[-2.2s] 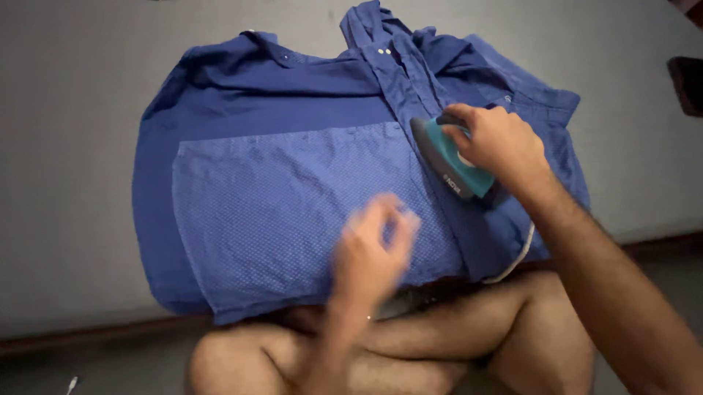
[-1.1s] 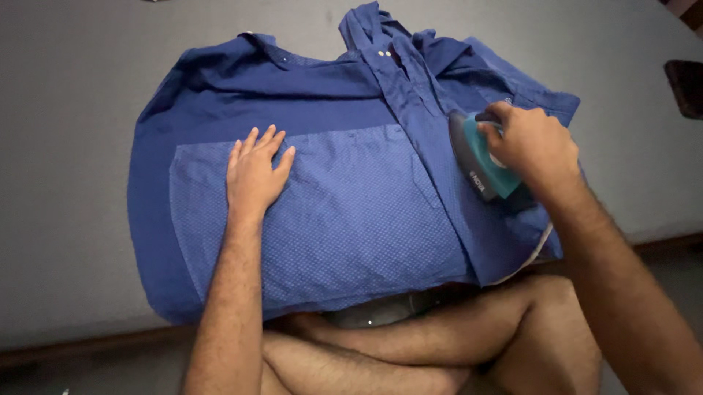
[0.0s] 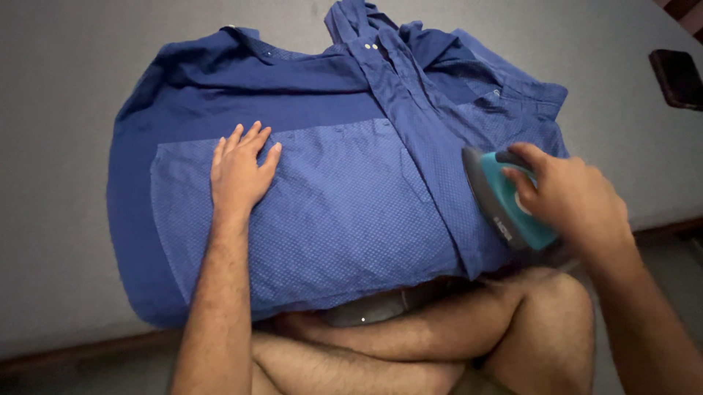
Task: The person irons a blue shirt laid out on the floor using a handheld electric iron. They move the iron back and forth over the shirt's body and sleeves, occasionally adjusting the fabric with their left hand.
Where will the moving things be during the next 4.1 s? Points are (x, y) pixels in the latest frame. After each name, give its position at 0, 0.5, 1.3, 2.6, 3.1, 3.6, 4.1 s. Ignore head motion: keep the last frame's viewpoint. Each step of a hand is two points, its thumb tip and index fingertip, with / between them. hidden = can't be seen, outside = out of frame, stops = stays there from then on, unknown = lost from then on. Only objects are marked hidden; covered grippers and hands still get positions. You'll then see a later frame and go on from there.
teal and gray electric iron: (509, 200) (487, 153) (477, 203) (468, 201) (466, 140) (505, 174) (512, 225)
right hand: (507, 174)/(512, 150) (480, 129)/(489, 104) (469, 180)/(474, 151) (457, 177)/(483, 165) (456, 117)/(475, 101) (494, 154)/(514, 139) (506, 209)/(536, 202)

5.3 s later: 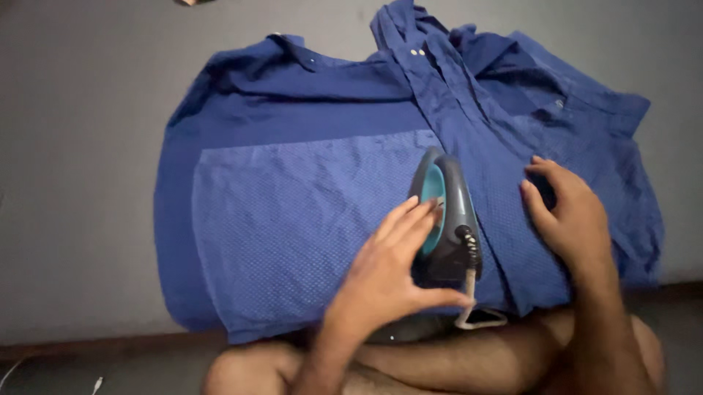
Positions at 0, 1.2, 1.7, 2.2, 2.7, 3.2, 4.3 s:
teal and gray electric iron: (444, 217) (355, 230) (211, 237) (334, 235) (332, 226) (263, 240) (238, 237)
left hand: (464, 292)/(433, 208) (382, 260)/(332, 225) (233, 252)/(185, 252) (354, 270)/(308, 245) (337, 254)/(298, 214) (268, 264)/(223, 236) (239, 257)/(194, 231)
right hand: (526, 186)/(534, 170) (528, 190)/(533, 174) (526, 188)/(533, 175) (529, 187)/(538, 172) (518, 200)/(521, 170) (509, 195)/(511, 163) (590, 202)/(571, 218)

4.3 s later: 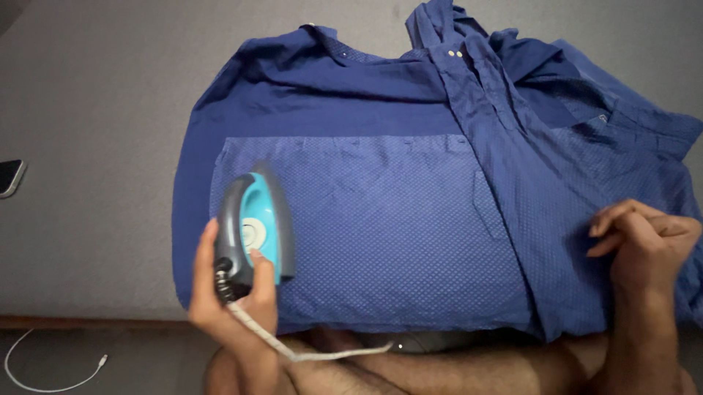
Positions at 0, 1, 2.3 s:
teal and gray electric iron: (254, 230) (414, 248) (370, 243)
left hand: (253, 251)/(211, 221) (420, 290)/(401, 241) (366, 276)/(344, 230)
right hand: (628, 226)/(604, 241) (636, 232)/(632, 223) (560, 202)/(565, 186)

